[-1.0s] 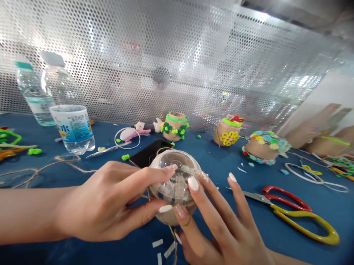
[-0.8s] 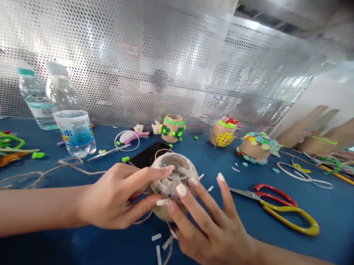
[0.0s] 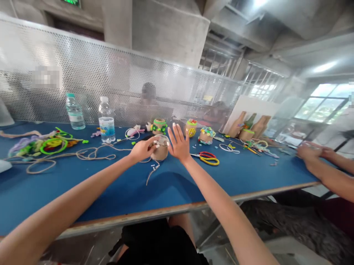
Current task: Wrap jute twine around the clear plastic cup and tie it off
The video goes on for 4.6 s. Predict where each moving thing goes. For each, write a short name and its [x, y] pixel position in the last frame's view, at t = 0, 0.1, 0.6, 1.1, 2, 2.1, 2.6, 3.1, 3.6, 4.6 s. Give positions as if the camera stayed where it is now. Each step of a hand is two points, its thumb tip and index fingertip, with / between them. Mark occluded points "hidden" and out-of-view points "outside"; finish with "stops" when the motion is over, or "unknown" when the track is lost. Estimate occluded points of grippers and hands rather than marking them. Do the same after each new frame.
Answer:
left hand: [155, 146]/[158, 138] [155, 146]/[158, 138] [154, 146]/[158, 138] [153, 146]/[155, 135] [150, 143]/[153, 134] [150, 143]/[153, 134] [145, 144]/[151, 138] [145, 142]/[147, 144] [147, 142]/[147, 144] [148, 144]/[152, 135]
right hand: [167, 142]/[167, 129] [162, 140]/[161, 126] [157, 145]/[163, 132] [159, 146]/[162, 139] [157, 144]/[159, 137] [157, 144]/[159, 137] [158, 144]/[161, 135] [158, 145]/[160, 138] [157, 146]/[158, 138] [153, 145]/[159, 138]

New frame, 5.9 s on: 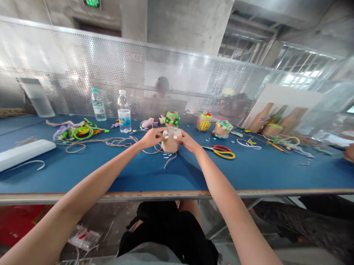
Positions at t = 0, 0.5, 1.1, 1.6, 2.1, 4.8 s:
length of jute twine: [122, 141] [122, 142] [122, 142] [122, 142] [122, 142] [129, 143]
left hand: [165, 137]/[170, 128] [163, 136]/[170, 128] [164, 137]/[170, 128] [164, 136]/[170, 128] [166, 139]/[167, 136] unknown

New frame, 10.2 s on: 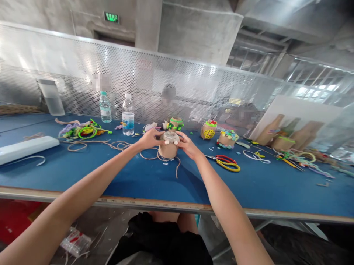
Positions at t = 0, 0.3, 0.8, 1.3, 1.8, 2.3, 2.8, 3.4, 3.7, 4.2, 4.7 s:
right hand: [174, 143]/[174, 132] [174, 141]/[174, 133] [168, 143]/[170, 136] [170, 144]/[170, 136] [171, 142]/[173, 130] [172, 139]/[171, 134] [171, 142]/[171, 134] [171, 142]/[171, 134] [168, 144]/[170, 134] [166, 143]/[172, 131] [173, 141]/[172, 132]

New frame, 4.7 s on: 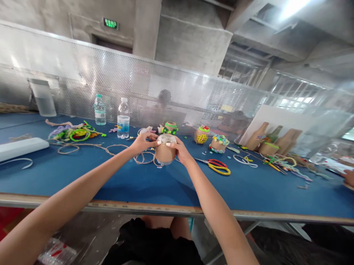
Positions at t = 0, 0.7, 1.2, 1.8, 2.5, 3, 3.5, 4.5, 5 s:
left hand: [160, 143]/[159, 139] [159, 149]/[160, 144] [161, 149]/[161, 146] [160, 146]/[155, 147] [160, 148]/[156, 145] [159, 147]/[157, 147] [160, 148]/[166, 136] [162, 149]/[163, 145] [164, 150]/[166, 141]
right hand: [167, 145]/[166, 137] [166, 150]/[164, 136] [171, 149]/[165, 138] [169, 152]/[164, 141] [164, 151]/[166, 134] [163, 151]/[165, 135] [166, 151]/[166, 133] stops

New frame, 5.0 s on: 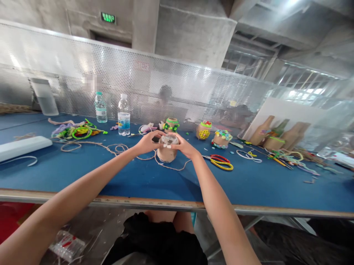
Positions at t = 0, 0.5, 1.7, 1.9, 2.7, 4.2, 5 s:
twine-wrapped clear plastic cup: [168, 148] [168, 147] [141, 147] [141, 148] [142, 146] [145, 146] [145, 146]
left hand: [165, 145]/[166, 137] [163, 144]/[162, 137] [133, 147]/[144, 134] [132, 146]/[143, 134] [131, 144]/[141, 133] [137, 140]/[138, 135] [137, 141]/[140, 130]
right hand: [167, 147]/[167, 135] [170, 147]/[169, 133] [141, 145]/[142, 132] [140, 144]/[144, 130] [141, 146]/[145, 135] [142, 143]/[147, 133] [145, 142]/[150, 128]

